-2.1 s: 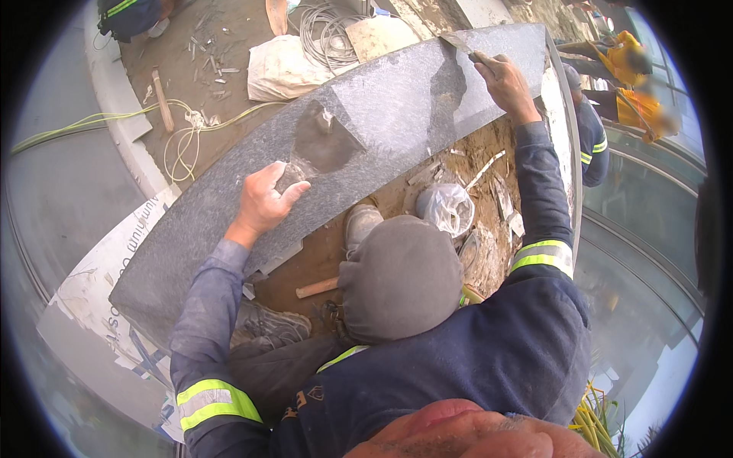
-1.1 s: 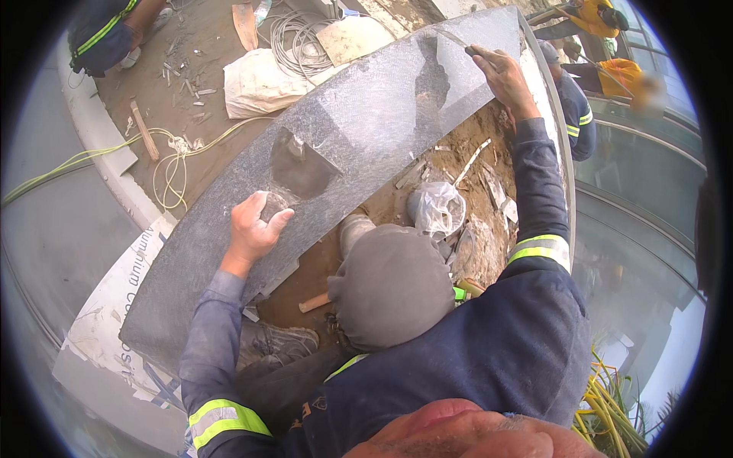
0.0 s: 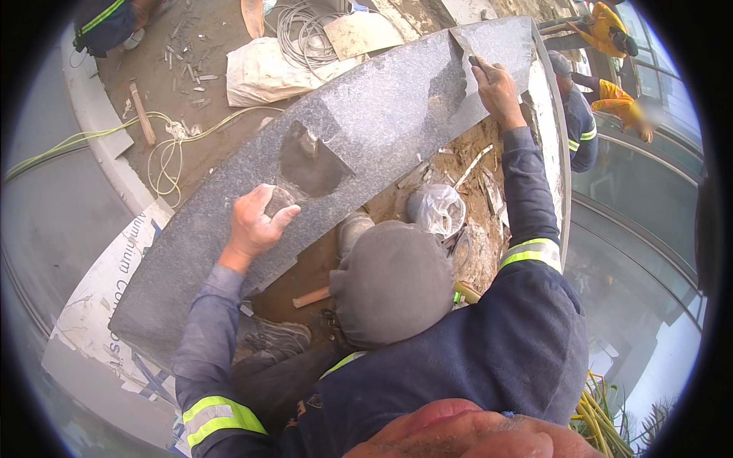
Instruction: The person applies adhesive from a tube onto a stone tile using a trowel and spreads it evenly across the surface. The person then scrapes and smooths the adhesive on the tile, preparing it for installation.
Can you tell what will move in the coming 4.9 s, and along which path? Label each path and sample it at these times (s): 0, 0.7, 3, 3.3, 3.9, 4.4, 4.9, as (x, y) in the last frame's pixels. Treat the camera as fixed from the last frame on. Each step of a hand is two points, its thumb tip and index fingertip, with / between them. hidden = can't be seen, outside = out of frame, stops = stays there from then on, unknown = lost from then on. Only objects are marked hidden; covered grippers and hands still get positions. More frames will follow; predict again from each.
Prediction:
wide scraper loaded with gray adhesive: (306, 167) (306, 167) (310, 168) (303, 164) (316, 144) (335, 155) (321, 152)
narrow metal putty knife: (471, 54) (468, 67) outside (515, 41) (432, 94) (427, 118) (494, 66)
left hand: (299, 210)/(278, 199) (300, 208)/(279, 198) (300, 213)/(278, 200) (299, 207)/(279, 196) (297, 199)/(264, 170) (305, 216)/(274, 184) (301, 206)/(282, 188)
right hand: (474, 67)/(477, 57) (472, 82)/(475, 70) outside (533, 61)/(515, 47) (460, 131)/(456, 89) (439, 150)/(439, 117) (497, 77)/(496, 66)

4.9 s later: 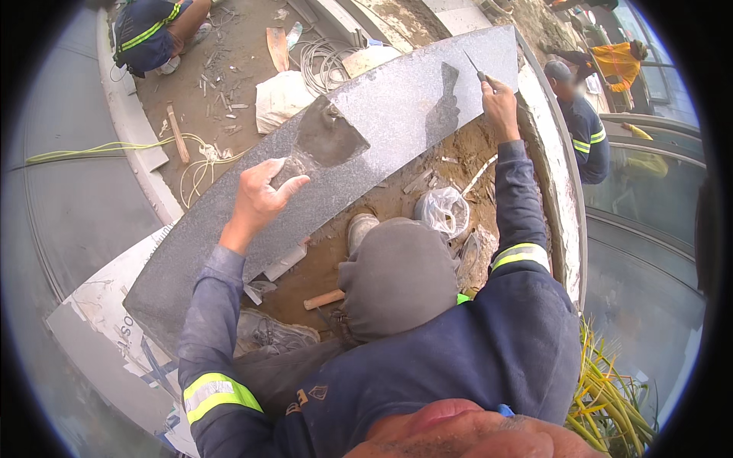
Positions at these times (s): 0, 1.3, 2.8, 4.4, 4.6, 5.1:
wide scraper loaded with gray adhesive: (322, 140) (158, 112) (156, 127) hidden hidden (135, 314)
narrow metal putty knife: (479, 72) (409, 82) (395, 99) (264, 60) (255, 82) (174, 169)
left hand: (304, 182)/(290, 169) (157, 161)/(152, 160) (159, 162)/(154, 170) (142, 255)/(131, 243) (107, 313)/(98, 304) (152, 338)/(137, 338)
right hand: (481, 81)/(481, 73) (422, 81)/(424, 82) (407, 112)/(406, 100) (287, 74)/(272, 68) (277, 94)/(264, 99) (189, 165)/(184, 155)

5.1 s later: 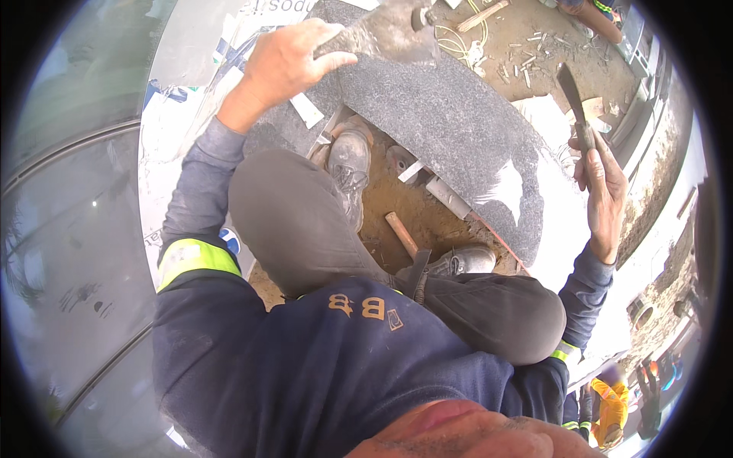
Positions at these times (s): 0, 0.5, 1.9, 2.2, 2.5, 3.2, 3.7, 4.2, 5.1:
wide scraper loaded with gray adhesive: (387, 34) (277, 33) (257, 40) (255, 52) (260, 49) (261, 48) (261, 51) (263, 49) (267, 47)
narrow metal putty knife: (578, 114) (486, 45) (371, 2) outside outside outside (346, 6) (351, 22) (359, 42)
left hand: (357, 63)/(339, 34) (290, 52)/(284, 66) (262, 55)/(245, 50) (259, 61)/(247, 63) (265, 59)/(253, 62) (268, 58)/(257, 57) (269, 58)/(259, 60) (269, 58)/(258, 69) (271, 56)/(262, 62)
right hand: (593, 149)/(588, 125) (500, 59)/(501, 51) (383, 4)/outside outside outside outside outside (372, 16)/(354, 13) (389, 40)/(367, 35)

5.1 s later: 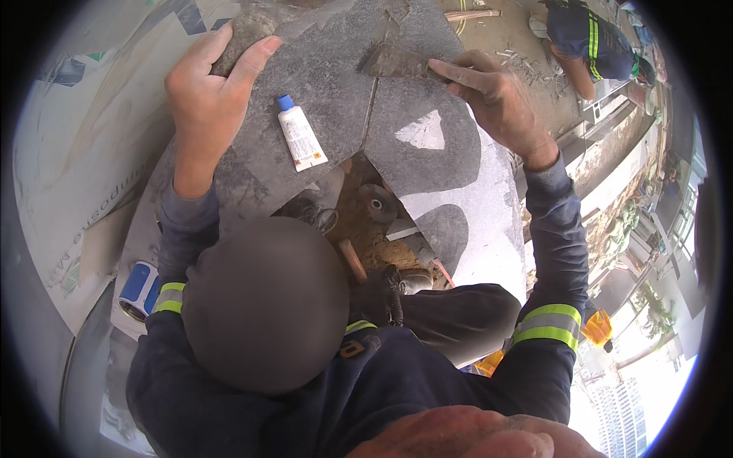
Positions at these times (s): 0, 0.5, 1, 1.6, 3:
wide scraper loaded with gray adhesive: (270, 15) (266, 6) (250, 10) (256, 7) (241, 7)
narrow metal putty knife: (412, 65) (468, 10) (427, 3) (431, 58) (460, 19)
left hand: (275, 39)/(244, 40) (274, 35)/(240, 46) (258, 32)/(224, 48) (263, 33)/(221, 61) (255, 36)/(229, 52)
right hand: (455, 91)/(434, 69) (484, 33)/(479, 10) (454, 17)/outside (452, 86)/(443, 63) (481, 45)/(467, 38)

